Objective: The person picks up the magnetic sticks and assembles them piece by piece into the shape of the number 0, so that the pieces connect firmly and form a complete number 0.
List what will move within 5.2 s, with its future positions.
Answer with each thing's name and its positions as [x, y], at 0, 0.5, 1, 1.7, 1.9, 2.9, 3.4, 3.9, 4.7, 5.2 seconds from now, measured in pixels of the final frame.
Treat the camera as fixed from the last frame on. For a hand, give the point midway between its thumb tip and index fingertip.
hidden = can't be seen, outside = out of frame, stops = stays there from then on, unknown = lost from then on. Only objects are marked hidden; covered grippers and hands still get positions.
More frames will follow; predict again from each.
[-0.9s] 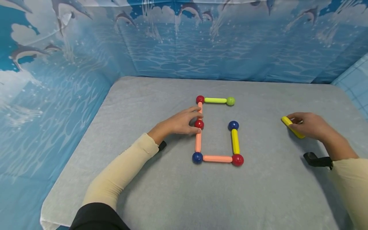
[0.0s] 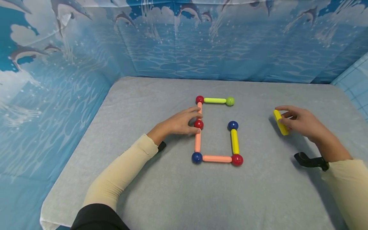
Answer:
yellow magnetic stick: [281, 123] [264, 118] [256, 115] [242, 108] [239, 107] [233, 110] stops
right hand: [282, 114] [267, 110] [259, 106] [248, 100] [247, 99] [240, 103] [239, 104] stops

